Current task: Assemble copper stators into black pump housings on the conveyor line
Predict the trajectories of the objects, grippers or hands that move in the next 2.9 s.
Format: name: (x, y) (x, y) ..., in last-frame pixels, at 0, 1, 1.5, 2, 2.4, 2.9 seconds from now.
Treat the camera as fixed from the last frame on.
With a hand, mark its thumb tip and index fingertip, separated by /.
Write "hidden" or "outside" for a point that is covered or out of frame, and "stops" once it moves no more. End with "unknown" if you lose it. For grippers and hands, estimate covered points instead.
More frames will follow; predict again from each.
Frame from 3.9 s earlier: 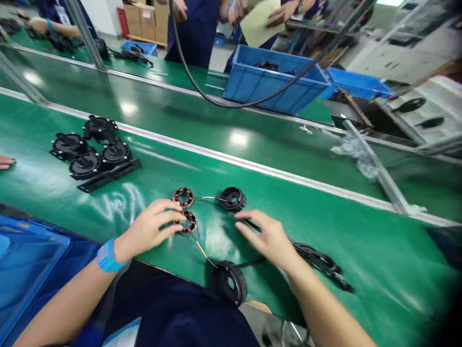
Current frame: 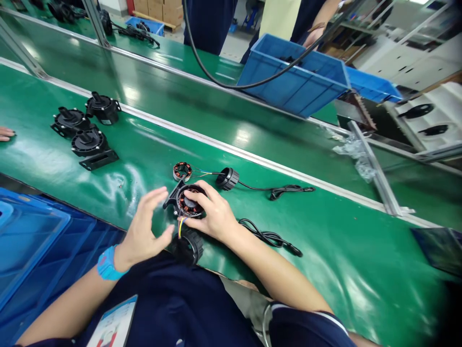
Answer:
copper-wound stator ring: (190, 201) (185, 202) (154, 201) (152, 201) (153, 205) (154, 210)
black ribbed end cap with power cord: (189, 246) (196, 237) (184, 211) (184, 168) (160, 186) (164, 184)
black pump housing with bracket: (185, 200) (185, 200) (153, 200) (153, 200) (155, 207) (155, 212)
left hand: (172, 220)/(167, 191) (187, 214)/(186, 207) (162, 210)/(156, 197) (162, 213)/(153, 199) (157, 220)/(151, 214) (137, 213)/(150, 210)
right hand: (180, 217)/(183, 193) (207, 250)/(180, 248) (170, 229)/(189, 189) (166, 181)/(186, 150) (163, 204)/(145, 164) (167, 202)/(158, 169)

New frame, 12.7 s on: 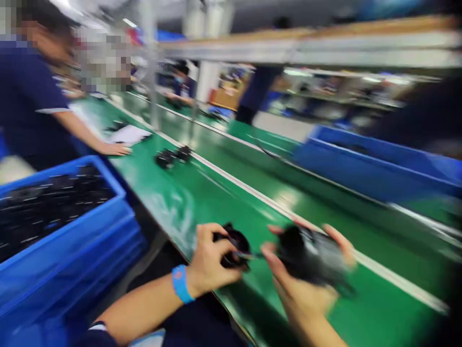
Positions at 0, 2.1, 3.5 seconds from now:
black ribbed end cap with power cord: (307, 255) (234, 255) (235, 259)
black pump housing with bracket: (232, 249) hidden (231, 269)
left hand: (242, 270)/(235, 254) (215, 268)/(216, 248) (237, 289)/(234, 251)
right hand: (261, 241)/(315, 221) (239, 278)/(226, 233) (245, 268)/(236, 246)

